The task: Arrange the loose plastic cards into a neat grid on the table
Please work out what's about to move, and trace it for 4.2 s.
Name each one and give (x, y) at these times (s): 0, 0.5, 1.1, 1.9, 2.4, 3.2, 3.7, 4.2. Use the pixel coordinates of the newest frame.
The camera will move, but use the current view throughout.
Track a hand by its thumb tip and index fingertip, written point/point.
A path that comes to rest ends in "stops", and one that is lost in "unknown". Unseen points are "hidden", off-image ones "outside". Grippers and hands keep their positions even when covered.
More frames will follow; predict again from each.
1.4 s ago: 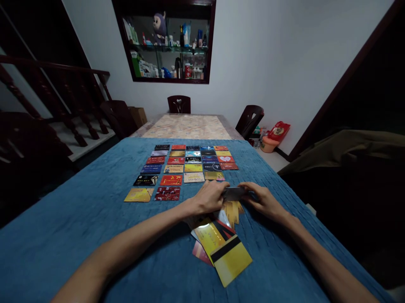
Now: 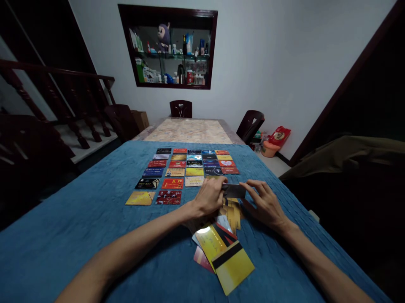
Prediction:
silver-grey card: (235, 191) (235, 192) (236, 192) (235, 177) stops
left hand: (221, 192)/(227, 185) (224, 196)/(228, 186) (225, 196)/(227, 188) (229, 182)/(227, 177) (228, 182)/(227, 179) (230, 183)/(229, 182) (230, 183)/(229, 184) (226, 188)/(227, 187)
right hand: (245, 196)/(238, 182) (245, 196)/(239, 182) (246, 196)/(238, 182) (242, 182)/(237, 176) stops

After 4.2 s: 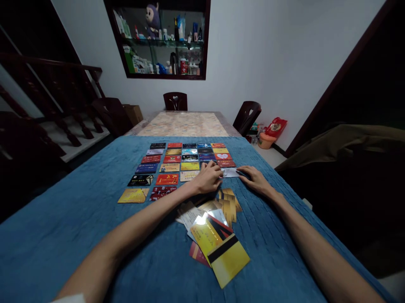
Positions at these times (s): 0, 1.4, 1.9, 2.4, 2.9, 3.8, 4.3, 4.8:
gold card with black stripe and bold lettering: (228, 260) (215, 221) (213, 217) (212, 219) (211, 216) (210, 194) (209, 197) (208, 197)
left hand: (221, 181)/(223, 181) (209, 240)/(216, 221) (208, 234)/(210, 216) (214, 234)/(212, 213) (212, 235)/(212, 215) (199, 203)/(205, 197) (196, 201)/(201, 200) (196, 199)/(201, 198)
right hand: (239, 176)/(234, 171) (222, 193)/(216, 190) (216, 221)/(214, 215) (211, 237)/(209, 217) (219, 229)/(221, 230) (222, 195)/(218, 197) (221, 196)/(216, 196) (217, 199)/(208, 191)

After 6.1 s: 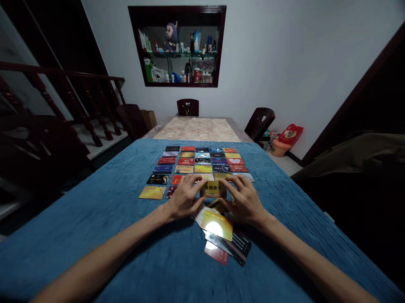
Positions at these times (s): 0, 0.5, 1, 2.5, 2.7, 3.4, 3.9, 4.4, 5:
glossy yellow card: (217, 224) (217, 224) (217, 224) (217, 224) (217, 224) (218, 226) (219, 223) (222, 227) (229, 224)
left hand: (202, 196)/(209, 181) (198, 196)/(200, 190) (199, 196)/(200, 192) (199, 195)/(200, 194) (200, 195)/(202, 195) (208, 219)/(212, 211) (211, 225)/(212, 218) (211, 232)/(214, 229) (214, 225)/(221, 222)
right hand: (222, 195)/(218, 181) (212, 195)/(212, 187) (211, 196)/(212, 191) (212, 195)/(211, 191) (214, 195)/(213, 190) (219, 227)/(226, 217) (225, 232)/(225, 216) (227, 214)/(227, 206) (227, 201)/(227, 198)

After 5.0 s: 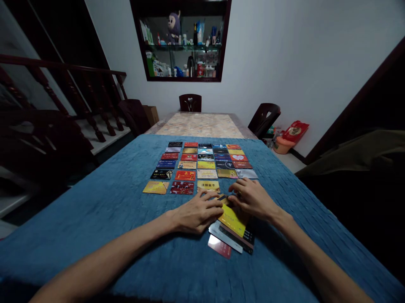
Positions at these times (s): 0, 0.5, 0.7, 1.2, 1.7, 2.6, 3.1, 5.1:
glossy yellow card: (232, 219) (228, 214) (228, 214) (228, 211) (227, 207) (219, 193) (208, 167) (206, 163)
left hand: (218, 220)/(225, 217) (217, 221)/(221, 211) (219, 226)/(221, 209) (219, 218)/(220, 208) (217, 218)/(219, 204) (207, 200)/(212, 191) (199, 171)/(202, 170) (199, 167)/(200, 169)
right hand: (231, 197)/(230, 194) (242, 226)/(234, 208) (243, 224)/(238, 211) (240, 224)/(232, 206) (240, 218)/(232, 204) (232, 202)/(225, 190) (218, 173)/(216, 169) (214, 167)/(211, 167)

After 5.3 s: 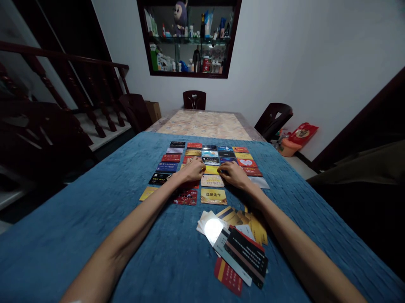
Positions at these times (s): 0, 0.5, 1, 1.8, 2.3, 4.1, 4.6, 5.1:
dark gold card with black stripe: (258, 229) (258, 229) (258, 229) (255, 222) (254, 219) (261, 216) (262, 204) (266, 210)
left hand: (203, 172)/(204, 174) (206, 169)/(208, 170) (224, 191)/(223, 197) (230, 255)/(239, 250) (230, 255)/(236, 246) (233, 250)/(237, 238) (234, 246)/(237, 238) (236, 231)/(243, 225)
right hand: (220, 172)/(216, 172) (222, 170)/(217, 168) (235, 181)/(231, 183) (248, 214)/(246, 217) (254, 210)/(249, 203) (261, 212)/(261, 206) (268, 199)/(268, 197) (269, 195)/(265, 191)

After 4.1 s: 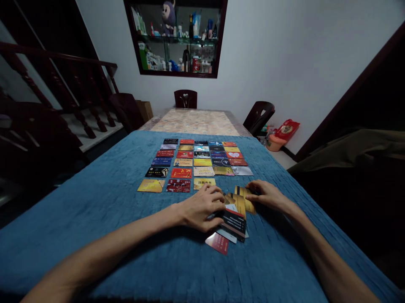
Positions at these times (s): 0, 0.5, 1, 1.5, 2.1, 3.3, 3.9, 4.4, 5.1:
dark gold card with black stripe: (246, 199) (246, 188) (248, 191) (233, 211) (228, 204) (224, 194) (223, 192) (220, 189) (201, 168)
left hand: (221, 223)/(224, 214) (222, 220)/(224, 214) (223, 208)/(229, 203) (221, 204)/(229, 201) (216, 198)/(221, 195) (213, 194)/(219, 186) (215, 194)/(218, 181) (213, 193)/(215, 180) (192, 173)/(195, 162)
right hand: (246, 195)/(246, 190) (251, 183)/(252, 182) (250, 178)/(248, 176) (229, 192)/(225, 192) (233, 188)/(229, 190) (233, 193)/(227, 189) (234, 191)/(229, 184) (230, 195)/(224, 179) (210, 173)/(203, 161)

